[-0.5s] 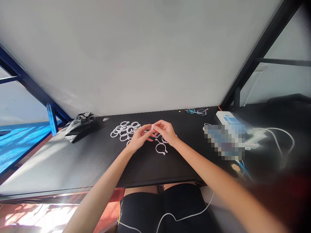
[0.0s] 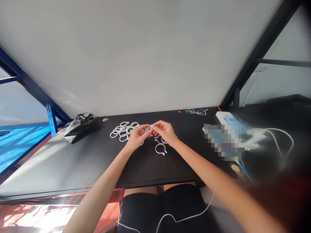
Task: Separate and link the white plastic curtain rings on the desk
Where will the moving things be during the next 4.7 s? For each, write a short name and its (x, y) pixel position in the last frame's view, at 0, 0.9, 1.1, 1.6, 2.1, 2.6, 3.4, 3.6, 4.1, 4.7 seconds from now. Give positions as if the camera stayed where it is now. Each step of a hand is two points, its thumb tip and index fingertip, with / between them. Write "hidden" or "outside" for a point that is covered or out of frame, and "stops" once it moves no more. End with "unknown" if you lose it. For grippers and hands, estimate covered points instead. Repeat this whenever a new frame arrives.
white plastic curtain ring: hidden hidden hidden hidden (156, 138) (158, 139) (159, 132) (160, 133) (156, 131) (161, 139)
white plastic curtain ring: hidden hidden hidden hidden hidden hidden (157, 127) (157, 127) (161, 123) (158, 122)
left hand: (152, 131)/(152, 127) (140, 128)/(141, 126) (146, 130)/(148, 130) (149, 132)/(152, 131) (150, 134)/(153, 134) (153, 137)/(155, 137) (158, 136)/(158, 128) (161, 137)/(159, 134) (157, 132)/(155, 133) (160, 138)/(157, 134)
right hand: (151, 126)/(153, 127) (154, 138)/(153, 137) (156, 138)/(152, 138) (158, 130)/(156, 126) (153, 138)/(154, 134) (158, 136)/(155, 134) (157, 125)/(156, 124) (156, 124)/(156, 123) (162, 119)/(163, 118) (161, 118)/(163, 118)

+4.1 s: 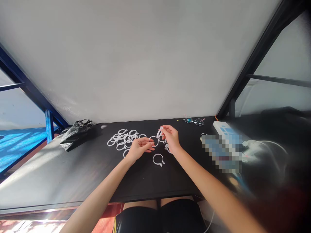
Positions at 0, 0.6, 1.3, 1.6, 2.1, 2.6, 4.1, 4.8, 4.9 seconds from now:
white plastic curtain ring: (154, 141) (159, 149) (159, 149) (159, 149) (159, 149) (159, 149) (159, 149) hidden hidden
white plastic curtain ring: (159, 133) (156, 132) (149, 137) (148, 138) (143, 138) (143, 138) hidden hidden hidden
white plastic curtain ring: hidden (161, 139) (161, 139) (161, 139) (162, 139) (158, 135) (148, 141) hidden hidden
left hand: (155, 142)/(153, 142) (157, 148)/(155, 144) (151, 139)/(151, 136) (152, 140)/(152, 138) (138, 139)/(134, 135) (144, 138)/(142, 132) (146, 135)/(147, 144) (145, 141)/(139, 143) (145, 142)/(139, 142)
right hand: (160, 129)/(161, 128) (159, 127)/(161, 128) (152, 134)/(151, 133) (151, 136)/(151, 136) (159, 141)/(158, 137) (156, 138)/(155, 131) (148, 141)/(149, 141) (153, 161)/(150, 155) (152, 161)/(150, 153)

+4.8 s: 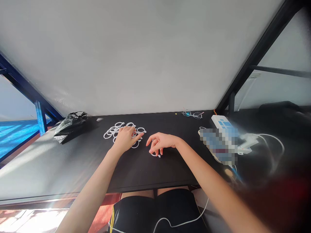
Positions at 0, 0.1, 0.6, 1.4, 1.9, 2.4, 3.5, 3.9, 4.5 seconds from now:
white plastic curtain ring: (155, 151) (155, 150) (153, 138) (150, 134) (146, 135) stops
left hand: (143, 134)/(136, 136) (143, 134)/(137, 135) (140, 134)/(136, 134) (142, 132)/(141, 129) (150, 139)/(149, 131) (148, 137)/(150, 131) (151, 139)/(151, 136) (151, 140)/(150, 138) (151, 140)/(149, 138)
right hand: (150, 154)/(148, 147) (149, 153)/(147, 146) (149, 147)/(148, 139) (148, 133)/(148, 132) (148, 132)/(148, 131) (146, 134)/(147, 131) (146, 134)/(149, 134) stops

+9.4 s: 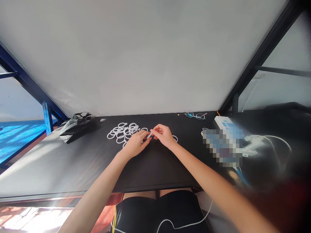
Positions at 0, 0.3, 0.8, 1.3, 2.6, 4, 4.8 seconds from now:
left hand: (150, 138)/(151, 138) (150, 139)/(150, 140) (150, 139)/(149, 142) (151, 138)/(149, 141) (147, 131)/(146, 133) (151, 138)/(151, 128) (147, 130)/(147, 130)

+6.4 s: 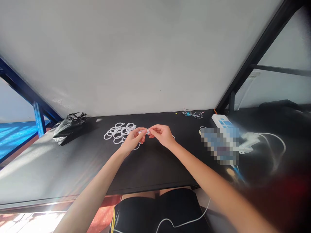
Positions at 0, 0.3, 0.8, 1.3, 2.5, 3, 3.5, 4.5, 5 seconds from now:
white plastic curtain ring: hidden hidden (162, 132) (164, 138) (152, 135) (149, 132) (148, 136) (149, 140) hidden
left hand: (147, 130)/(148, 131) (146, 134)/(142, 130) (144, 134)/(142, 130) (147, 136)/(148, 135) (154, 138)/(149, 132) (147, 130)/(147, 128) (148, 129)/(150, 131) (150, 134)/(152, 136) (150, 138)/(151, 137)
right hand: (149, 129)/(148, 130) (153, 135)/(161, 139) (158, 135)/(158, 131) (159, 135)/(161, 132) (149, 133)/(150, 129) (149, 137)/(150, 130) (155, 135)/(152, 133) (154, 136)/(153, 133) (155, 133)/(154, 131)

